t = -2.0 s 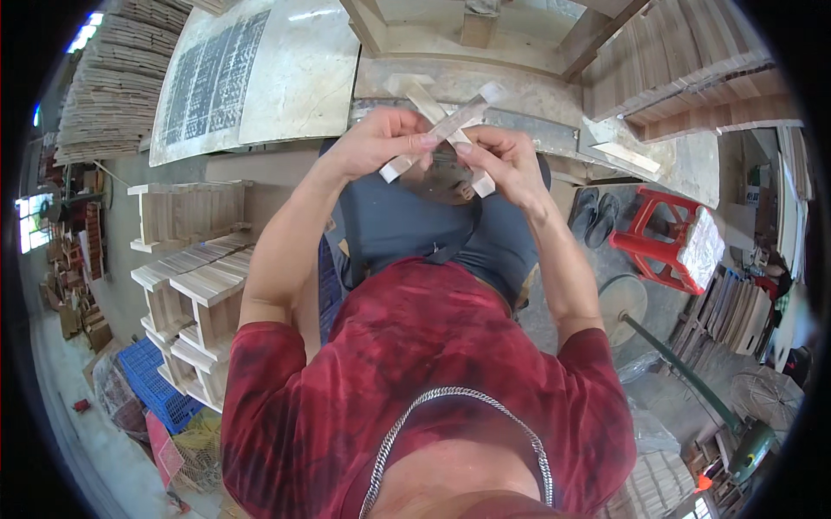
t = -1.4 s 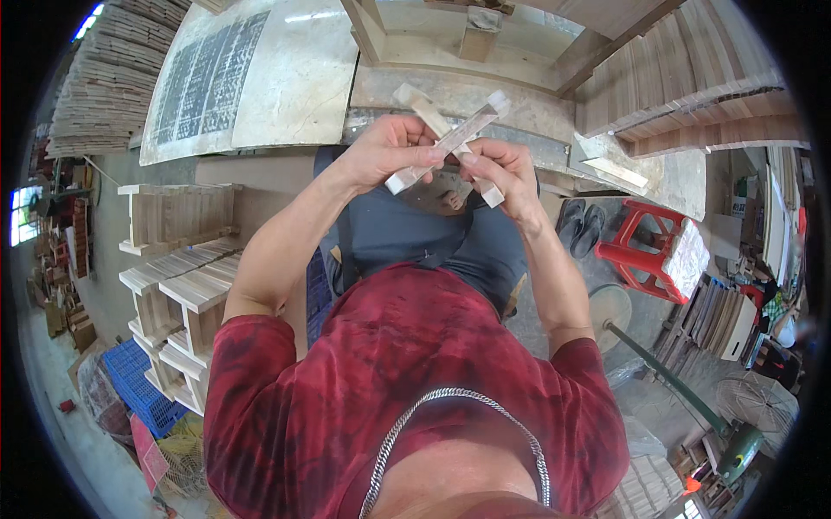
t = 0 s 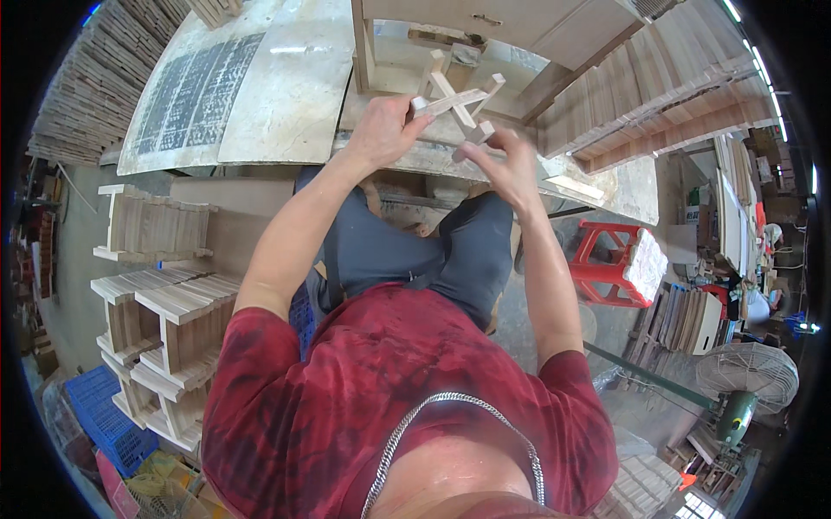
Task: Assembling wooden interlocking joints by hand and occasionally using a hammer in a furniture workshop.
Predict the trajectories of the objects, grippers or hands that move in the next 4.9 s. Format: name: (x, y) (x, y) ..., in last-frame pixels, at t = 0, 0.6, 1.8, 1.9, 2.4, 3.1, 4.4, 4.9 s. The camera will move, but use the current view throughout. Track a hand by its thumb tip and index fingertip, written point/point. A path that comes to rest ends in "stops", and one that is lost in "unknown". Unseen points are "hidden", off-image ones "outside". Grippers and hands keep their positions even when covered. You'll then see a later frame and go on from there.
wooden cross stand: (456, 101) (475, 61) (301, 100) (295, 86) stops
H-shaped wooden piece: hidden hidden hidden hidden hidden (291, 137) (409, 187) (452, 178)
H-shaped wooden piece: hidden hidden hidden hidden hidden (755, 78) (490, 130) (446, 163)
left hand: (436, 117)/(421, 113) (458, 64)/(436, 62) (206, 147)/(227, 151) (186, 205)/(191, 204) (163, 339)/(161, 337) (286, 162)/(292, 136) (352, 219)/(338, 198) (438, 190)/(433, 189)
right hand: (479, 138)/(479, 132) (480, 84)/(495, 91) (344, 105)/(339, 91) (338, 86)/(336, 84) (361, 115)/(365, 92) (766, 104)/(763, 83) (498, 165)/(500, 150) (456, 204)/(456, 180)

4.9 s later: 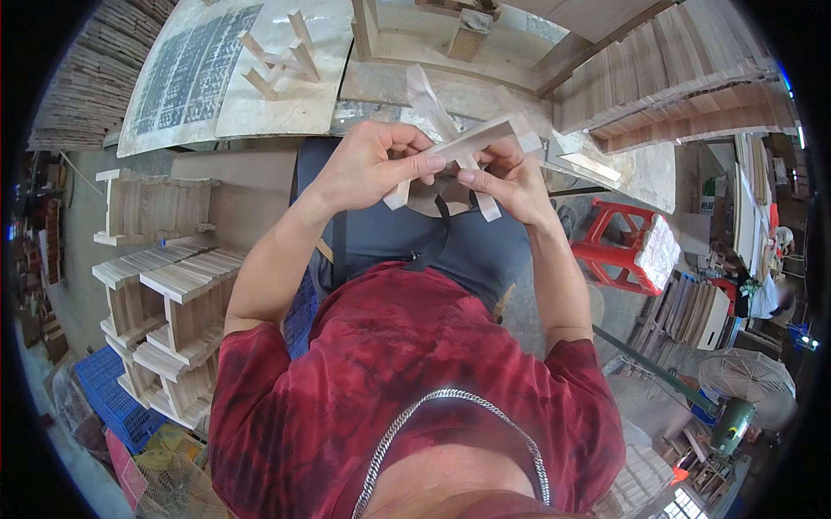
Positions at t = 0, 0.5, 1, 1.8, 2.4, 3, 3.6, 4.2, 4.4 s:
H-shaped wooden piece: (454, 149) (457, 140) (465, 129) (473, 26) (488, 31) (314, 26) (291, 46) (302, 51) (292, 59)
H-shaped wooden piece: (448, 134) (448, 134) (461, 126) (483, 30) (494, 32) (321, 29) (298, 46) (305, 54) (295, 64)
left hand: (439, 163)/(434, 161) (447, 146)/(447, 138) (453, 133)/(455, 128) (449, 35)/(435, 35) (455, 38)/(439, 35) (248, 86)/(242, 94) (276, 93)/(271, 85) (288, 90)/(273, 95) (281, 90)/(269, 82)
right hand: (459, 177)/(459, 152) (462, 160)/(460, 150) (487, 131)/(472, 137) (488, 51)/(502, 55) (502, 66)/(510, 68) (353, 44)/(349, 24) (302, 34)/(316, 35) (309, 90)/(323, 66) (376, 121)/(368, 83)

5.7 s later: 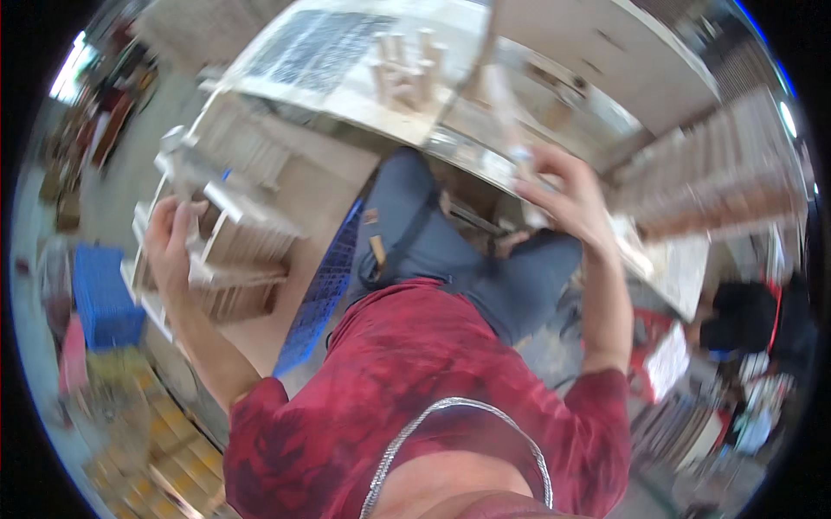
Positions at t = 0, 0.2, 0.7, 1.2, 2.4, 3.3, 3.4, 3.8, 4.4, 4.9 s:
H-shaped wooden piece: (184, 188) (403, 188) (524, 192) (519, 182) (526, 186) (499, 147) (487, 145) (414, 83) (417, 48) (417, 68)
H-shaped wooden piece: (509, 123) (492, 175) (514, 188) (514, 180) (523, 185) (496, 145) (484, 143) (439, 85) (425, 49) (421, 70)
left hand: (192, 208)/(195, 203) (361, 210)/(361, 193) (496, 202)/(494, 195) (505, 186)/(506, 183) (512, 189)/(511, 188) (501, 153)/(503, 158) (490, 149)/(496, 154) (427, 113)/(429, 76) (400, 92)/(390, 77) (409, 96)/(391, 76)
right hand: (522, 189)/(527, 165) (483, 201)/(485, 191) (502, 224)/(506, 212) (504, 216)/(509, 205) (525, 186)/(515, 199) (517, 187)/(523, 168) (509, 188)/(515, 164) (492, 78)/(483, 72) (454, 44)/(457, 39) (438, 90)/(466, 76)

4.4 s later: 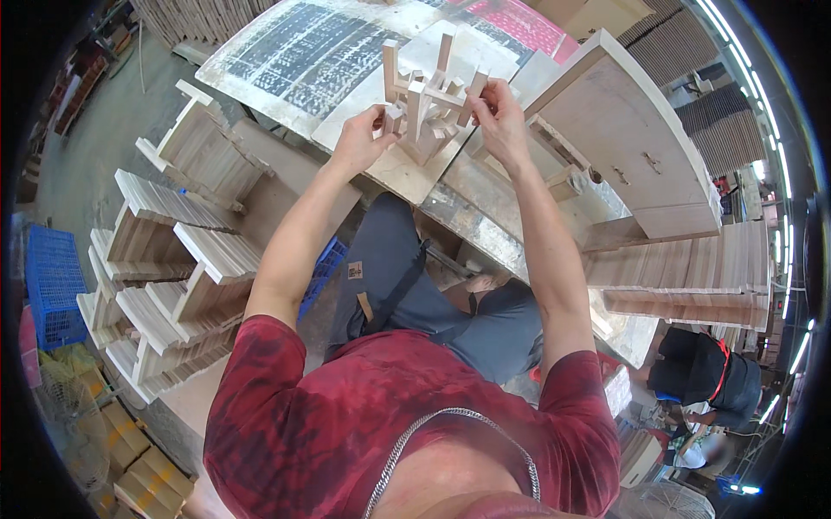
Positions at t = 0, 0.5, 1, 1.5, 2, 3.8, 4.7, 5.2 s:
H-shaped wooden piece: (430, 95) (422, 115) (423, 108) (422, 113) (422, 113) (422, 113) hidden hidden
H-shaped wooden piece: (438, 97) (426, 118) (428, 113) (427, 120) (427, 120) (427, 120) hidden hidden
H-shaped wooden piece: hidden hidden hidden hidden (153, 309) (503, 277) (460, 211) (458, 86)
H-shaped wooden piece: hidden hidden hidden (767, 289) hidden (489, 266) (491, 221) (468, 88)
left hand: (395, 136)/(386, 115) (406, 144)/(387, 114) (415, 144)/(393, 124) (343, 164)/(320, 130) (169, 299)/(145, 282) (486, 288)/(483, 278) (460, 234)/(468, 208) (411, 138)/(388, 103)
right hand: (471, 98)/(474, 92) (441, 146)/(470, 130) (438, 161)/(468, 130) (764, 303)/(773, 289) (716, 274)/(722, 253) (491, 287)/(497, 259) (517, 224)/(506, 212) (510, 100)/(508, 94)

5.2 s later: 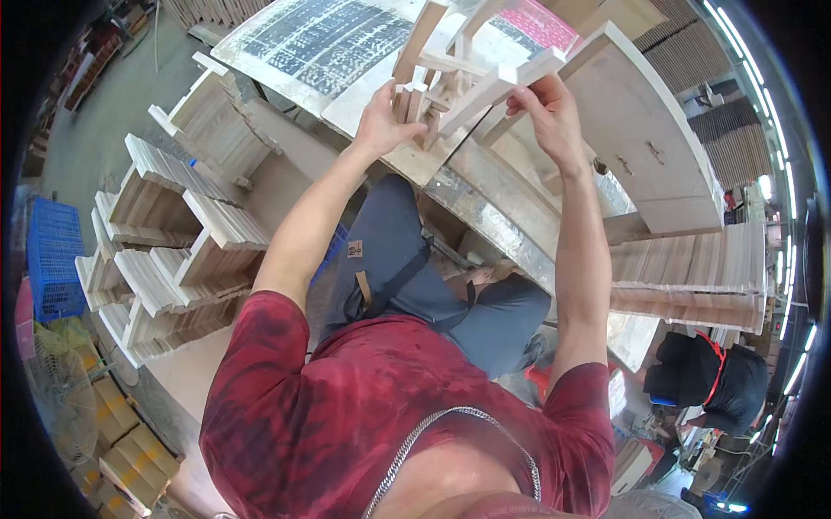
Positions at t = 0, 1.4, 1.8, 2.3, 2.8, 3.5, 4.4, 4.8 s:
H-shaped wooden piece: (464, 69) (448, 82) (443, 87) (443, 91) (436, 98) (413, 93) (411, 82) (431, 86)
H-shaped wooden piece: (473, 71) (454, 86) (449, 91) (448, 95) (441, 102) (416, 93) (414, 87) (435, 93)
left hand: (416, 121)/(395, 86) (408, 126)/(398, 96) (408, 128)/(391, 92) (435, 132)/(389, 87) (430, 129)/(392, 87) (419, 138)/(402, 97) (391, 122)/(373, 98) (387, 121)/(360, 88)
right hand: (513, 84)/(512, 79) (483, 98)/(492, 98) (475, 104)/(487, 106) (478, 93)/(491, 99) (482, 95)/(484, 92) (425, 106)/(420, 91) (696, 278)/(704, 266) (756, 302)/(764, 285)

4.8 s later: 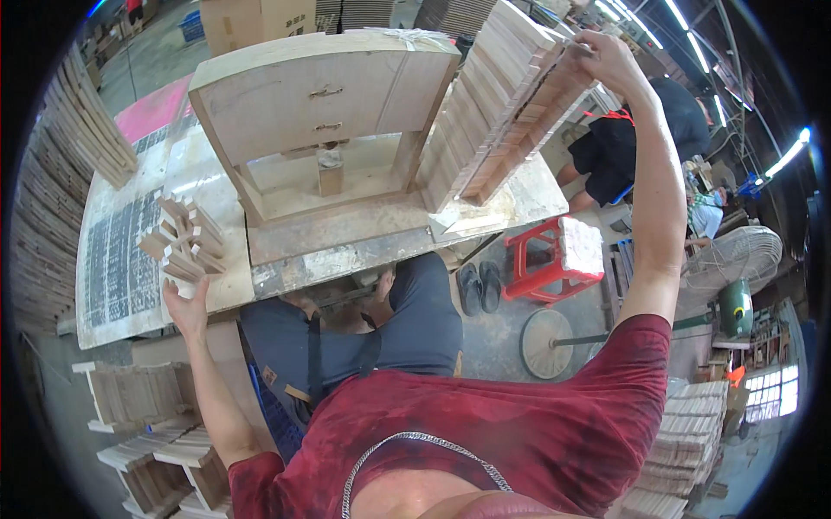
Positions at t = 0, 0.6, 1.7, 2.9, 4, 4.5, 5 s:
H-shaped wooden piece: (565, 43) (551, 22) (254, 267) (324, 288) (322, 297) (335, 303) (306, 292)
H-shaped wooden piece: hidden hidden outside (340, 298) (335, 300) (342, 297) (318, 284)
left hand: (199, 281)/(165, 279) (164, 404)/(131, 404) (201, 496)/(189, 492) (331, 321)/(318, 310) (333, 315)/(330, 301) (340, 319)/(335, 308) (321, 302)/(317, 289)
right hand: (581, 54)/(573, 34) (572, 43)/(577, 36) (294, 296)/(285, 285) (347, 314)/(344, 298) (341, 309)/(340, 300) (341, 305)/(341, 294) (343, 306)/(326, 286)

